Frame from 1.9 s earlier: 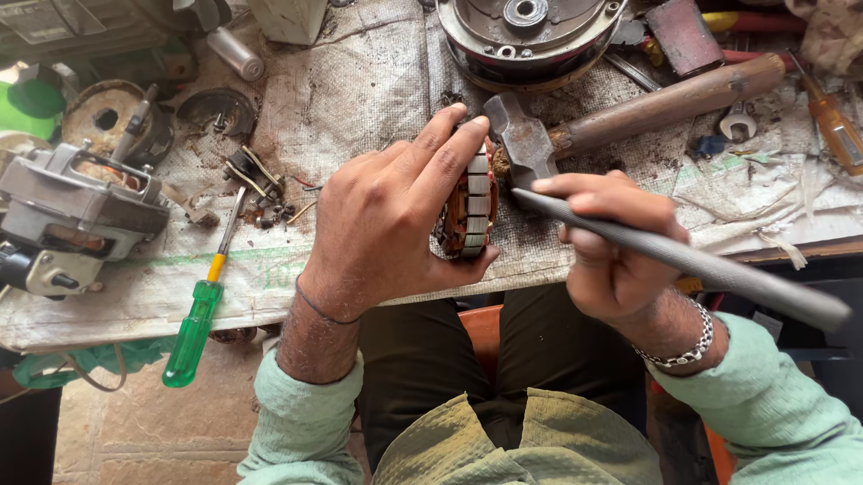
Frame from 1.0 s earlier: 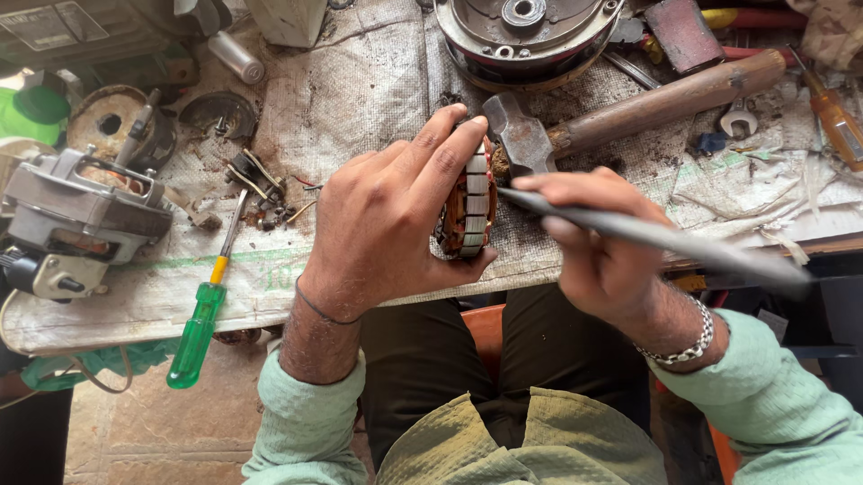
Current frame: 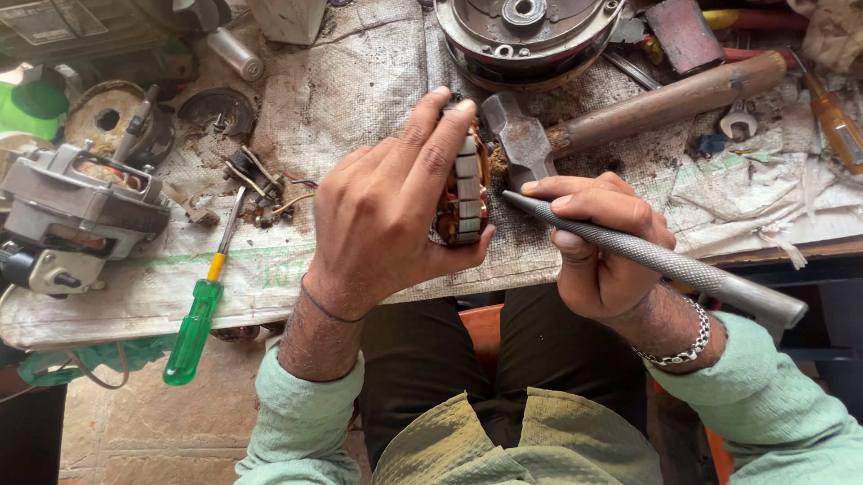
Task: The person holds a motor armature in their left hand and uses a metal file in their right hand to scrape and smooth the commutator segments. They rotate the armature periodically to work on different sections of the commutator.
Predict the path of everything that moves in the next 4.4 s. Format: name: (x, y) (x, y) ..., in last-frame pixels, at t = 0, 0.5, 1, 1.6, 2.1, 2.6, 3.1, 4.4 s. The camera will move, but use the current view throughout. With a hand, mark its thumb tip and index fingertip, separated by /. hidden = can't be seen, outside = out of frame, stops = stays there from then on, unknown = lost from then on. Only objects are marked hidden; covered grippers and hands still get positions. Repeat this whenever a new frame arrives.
round copper-wound motor armature: (464, 191) (464, 209) (469, 208) (478, 213) stops
long round metal file: (654, 256) (680, 237) (624, 213) (689, 266) (684, 283) (685, 282) (683, 277) (626, 238)
left hand: (493, 216)/(461, 94) (499, 246)/(470, 124) (497, 270)/(480, 135) (500, 274)/(489, 138) (500, 274)/(490, 137) (506, 277)/(490, 137) (503, 276)/(490, 138) (495, 274)/(487, 136)
right hand: (552, 232)/(568, 206) (577, 222)/(588, 190) (546, 214)/(551, 193) (602, 248)/(606, 213) (572, 258)/(580, 223) (576, 255)/(582, 225) (559, 249)/(568, 218) (528, 231)/(535, 208)

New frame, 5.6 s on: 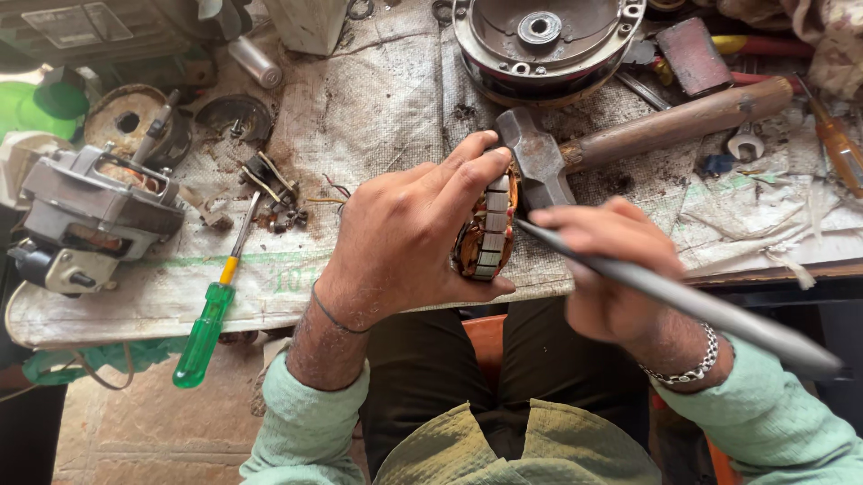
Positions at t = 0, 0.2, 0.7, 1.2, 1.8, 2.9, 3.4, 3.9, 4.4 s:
long round metal file: (677, 295) (698, 320) (705, 318) (700, 288) (630, 262) (688, 296) (693, 302) (700, 307) (702, 323)
left hand: (509, 287)/(499, 148) (511, 290)/(500, 151) (512, 295)/(504, 160) (505, 293)/(508, 162) (495, 271)/(493, 132) (502, 263)/(493, 129) (505, 268)/(497, 127) (505, 265)/(497, 116) (505, 262)/(494, 114)
right hand: (567, 261)/(571, 236) (584, 272)/(600, 246) (595, 274)/(603, 245) (596, 257)/(601, 228) (544, 240)/(548, 223) (583, 257)/(591, 230) (588, 263)/(598, 233) (595, 265)/(604, 231) (588, 271)/(607, 240)

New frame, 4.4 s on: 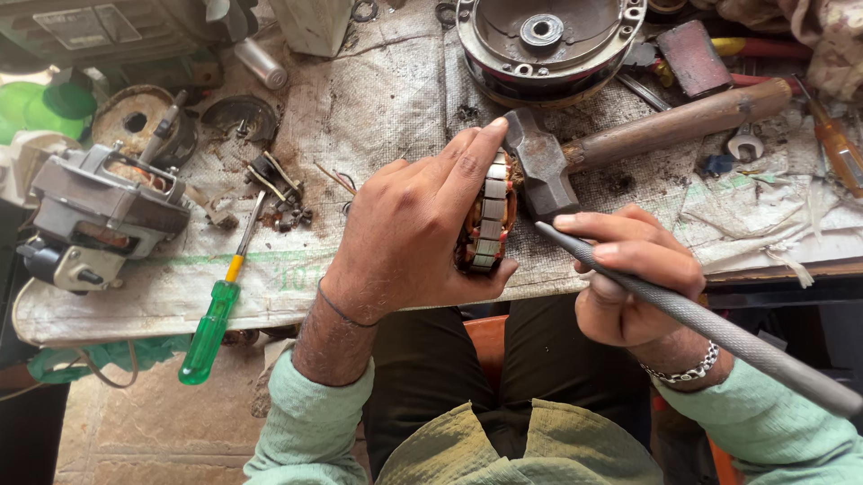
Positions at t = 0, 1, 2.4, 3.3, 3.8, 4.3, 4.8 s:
long round metal file: (704, 321) (667, 290) (622, 262) (700, 252) (709, 254) (702, 266) (670, 273)
left hand: (507, 261)/(497, 115) (513, 257)/(489, 131) (496, 245)/(478, 112) (492, 256)/(502, 128) (488, 266)/(504, 135) (488, 268)/(505, 136) (494, 257)/(502, 118)
right hand: (590, 270)/(609, 239) (572, 248)/(580, 227) (538, 233)/(547, 213) (595, 232)/(600, 207) (619, 233)/(623, 201) (598, 241)/(606, 211) (569, 234)/(576, 215)

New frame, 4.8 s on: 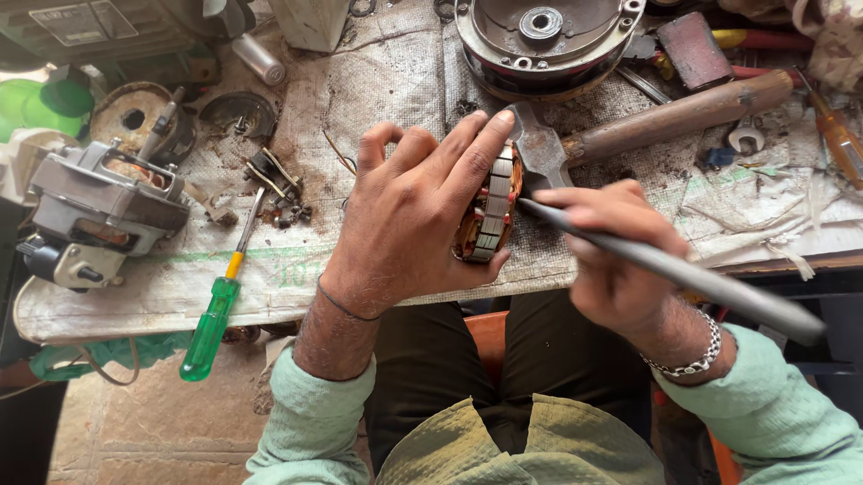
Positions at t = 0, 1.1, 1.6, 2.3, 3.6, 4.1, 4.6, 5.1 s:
long round metal file: (670, 267) (700, 276) (688, 301) (666, 273) (674, 281) (685, 278) (693, 288) (682, 285)
left hand: (494, 252)/(502, 112) (501, 254)/(499, 124) (504, 257)/(498, 124) (502, 250)/(496, 108) (497, 258)/(484, 97) (488, 239)/(499, 116) (493, 233)/(482, 114) (496, 235)/(489, 112)
right hand: (570, 228)/(576, 210) (604, 249)/(612, 216) (594, 265)/(607, 236) (563, 242)/(565, 220) (583, 238)/(594, 222) (585, 233)/(596, 216) (590, 259)/(600, 228) (589, 252)/(601, 226)

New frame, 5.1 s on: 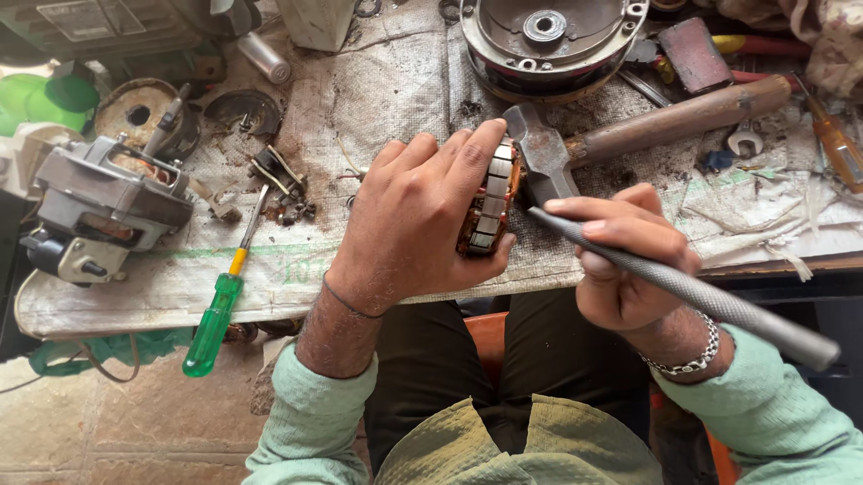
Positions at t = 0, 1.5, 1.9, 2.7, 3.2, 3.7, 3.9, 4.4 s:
long round metal file: (682, 284) (661, 295) (635, 261) (662, 267) (671, 289) (645, 247) (626, 247) (622, 250)
left hand: (498, 235)/(492, 112) (501, 239)/(495, 115) (499, 236)/(491, 111) (496, 266)/(489, 125) (511, 243)/(491, 127) (521, 264)/(495, 125) stops
right hand: (590, 251)/(602, 226) (570, 256)/(585, 233) (541, 239)/(545, 217) (573, 229)/(578, 211) (579, 258)/(594, 230) (543, 230)/(550, 209) (535, 232)/(541, 216) (533, 236)/(539, 220)

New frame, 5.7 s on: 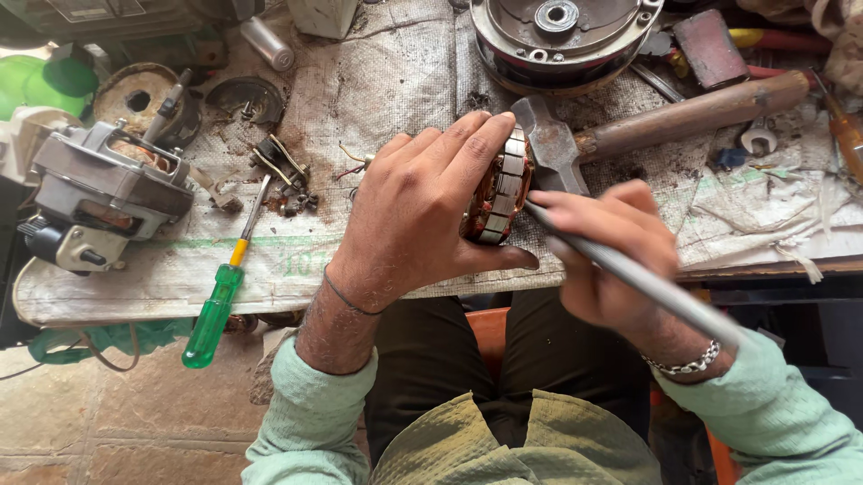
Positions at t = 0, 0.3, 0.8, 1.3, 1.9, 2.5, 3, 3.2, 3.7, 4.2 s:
long round metal file: (634, 273) (663, 295) (670, 303) (665, 298) (626, 249) (641, 254) (658, 251) (613, 238) (632, 249) (642, 260)
left hand: (532, 268)/(501, 108) (526, 275)/(504, 110) (525, 278)/(505, 106) (515, 276)/(503, 108) (511, 261)/(505, 101) (515, 259)/(500, 100) (521, 242)/(505, 100) (524, 236)/(496, 104) (537, 263)/(488, 105) (537, 286)/(500, 118)
right hand: (549, 234)/(557, 216) (569, 244)/(585, 226) (572, 248)/(590, 232) (565, 243)/(584, 226) (542, 225)/(544, 210) (548, 227)/(554, 207) (564, 217)/(573, 197) (539, 229)/(547, 213) (543, 229)/(545, 215) (550, 231)/(558, 214)

